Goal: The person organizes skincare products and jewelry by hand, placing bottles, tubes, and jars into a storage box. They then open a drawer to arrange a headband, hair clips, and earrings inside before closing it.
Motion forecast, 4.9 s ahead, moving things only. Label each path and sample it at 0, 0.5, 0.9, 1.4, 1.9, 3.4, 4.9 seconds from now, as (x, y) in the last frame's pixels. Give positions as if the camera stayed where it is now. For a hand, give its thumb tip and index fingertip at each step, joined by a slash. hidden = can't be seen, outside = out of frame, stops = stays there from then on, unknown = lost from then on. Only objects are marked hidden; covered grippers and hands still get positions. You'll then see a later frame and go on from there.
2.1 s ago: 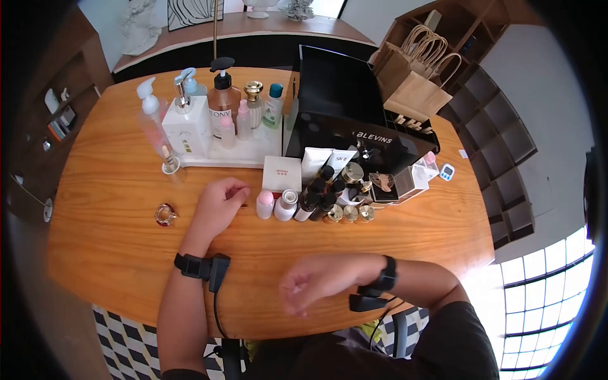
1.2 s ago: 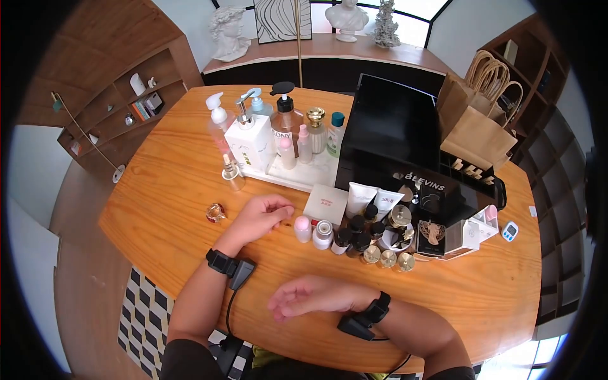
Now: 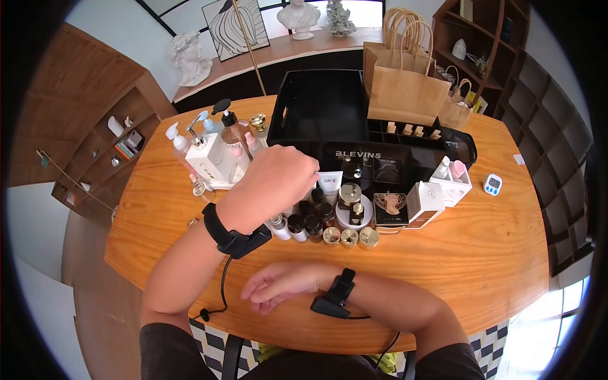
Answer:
white squeeze tube: hidden hidden hidden hidden hidden (237, 132) (265, 140)
left hand: (310, 179)/(308, 174) (311, 176)/(310, 175) (311, 176)/(311, 174) (312, 177)/(310, 176) (313, 179)/(312, 176) (220, 130)/(219, 120) (255, 136)/(252, 124)

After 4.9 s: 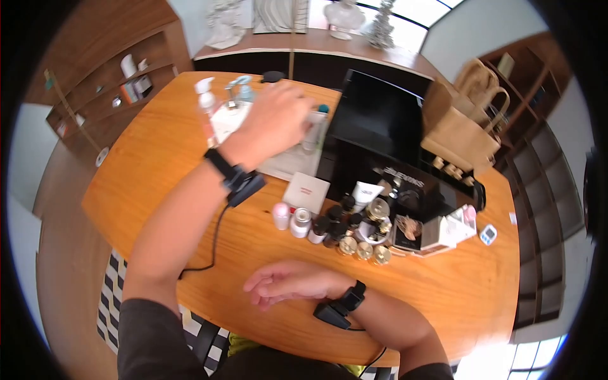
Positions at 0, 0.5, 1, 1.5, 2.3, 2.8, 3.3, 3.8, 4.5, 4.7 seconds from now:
white SK-II tube: (365, 195) (365, 195) (368, 195) (370, 193) (372, 192) (304, 101) (294, 131) (295, 133) stops
left hand: (305, 123)/(307, 109) (367, 177)/(365, 169) (365, 191)/(360, 188) (367, 186)/(364, 182) (373, 183)/(369, 179) (283, 86)/(280, 82) (281, 117)/(279, 115) (308, 122)/(307, 123) (288, 121)/(286, 119) (291, 122)/(288, 121)

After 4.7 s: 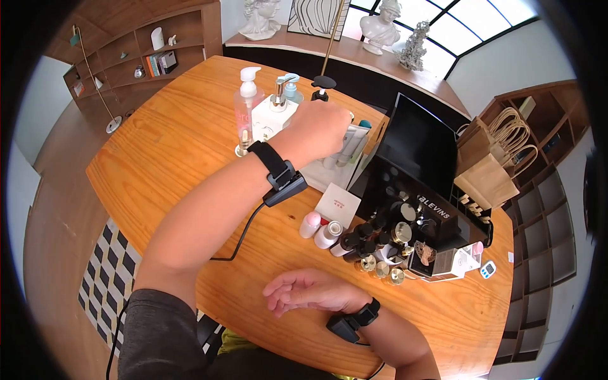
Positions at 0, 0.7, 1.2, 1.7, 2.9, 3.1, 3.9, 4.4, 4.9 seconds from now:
left hand: (338, 133)/(333, 131) (357, 132)/(356, 128) (357, 133)/(359, 131) (357, 134)/(359, 131) (324, 128)/(323, 124) (324, 128)/(320, 125) (333, 129)/(334, 121) (363, 142)/(363, 130) (357, 133)/(359, 128)

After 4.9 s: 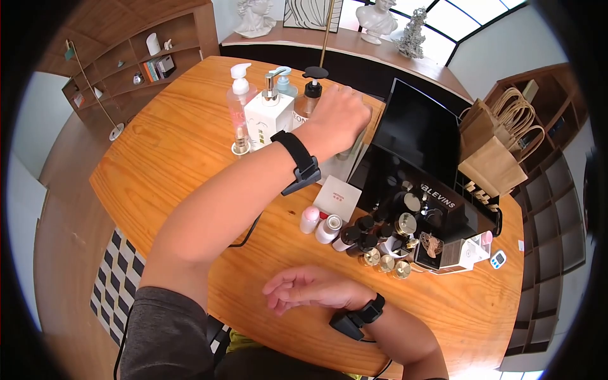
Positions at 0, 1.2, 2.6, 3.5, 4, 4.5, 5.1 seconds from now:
white SK-II tube: hidden (324, 135) (339, 137) stops
left hand: (353, 122)/(355, 117) (322, 126)/(317, 122) (336, 130)/(335, 114) (297, 174)/(294, 179) (289, 171)/(287, 179) (282, 163)/(280, 174) (281, 171)/(282, 180)
right hand: (282, 294)/(266, 293) (282, 295)/(266, 293) (281, 293)/(266, 294) (284, 294)/(270, 298) (284, 298)/(272, 300) (294, 312)/(297, 307) (450, 268)/(475, 259)

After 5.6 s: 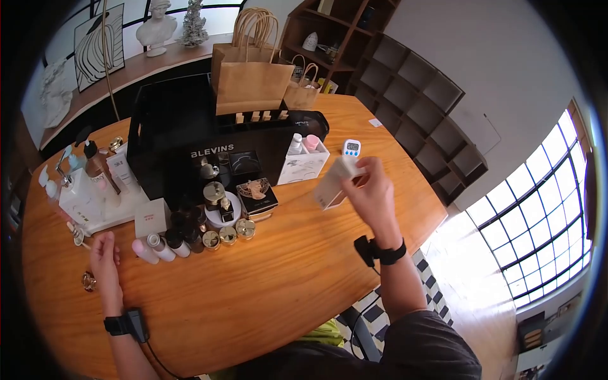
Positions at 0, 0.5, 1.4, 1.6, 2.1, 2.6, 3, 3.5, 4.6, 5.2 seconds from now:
tall white and brown carton: (335, 183) (338, 151) stops
right hand: (346, 180)/(360, 166) (345, 147)/(356, 138) (330, 147)/(345, 145) (330, 148)/(345, 146) (330, 152)/(344, 148) (294, 177)/(294, 159) (289, 173)/(289, 158) (289, 173)/(289, 158) (299, 170)/(301, 153) (341, 147)/(335, 154)

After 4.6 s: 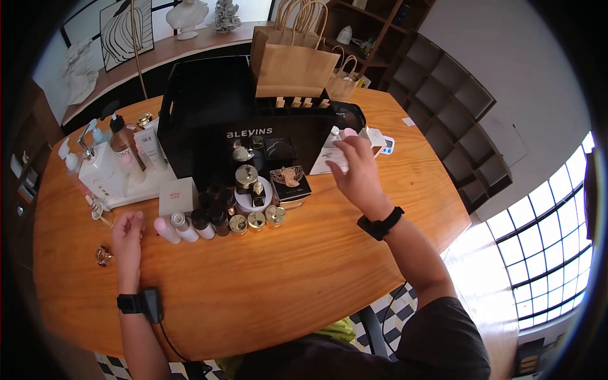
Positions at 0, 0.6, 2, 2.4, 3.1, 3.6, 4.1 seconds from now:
left hand: (138, 213)/(142, 217) (138, 213)/(142, 217) (144, 213)/(146, 217) (147, 212)/(146, 207) (176, 218)/(175, 189) (169, 214)/(169, 191) (167, 214)/(167, 190)
right hand: (335, 161)/(340, 144) (378, 142)/(371, 149) (267, 318)/(249, 289) (193, 318)/(200, 323) (196, 302)/(192, 312) stops

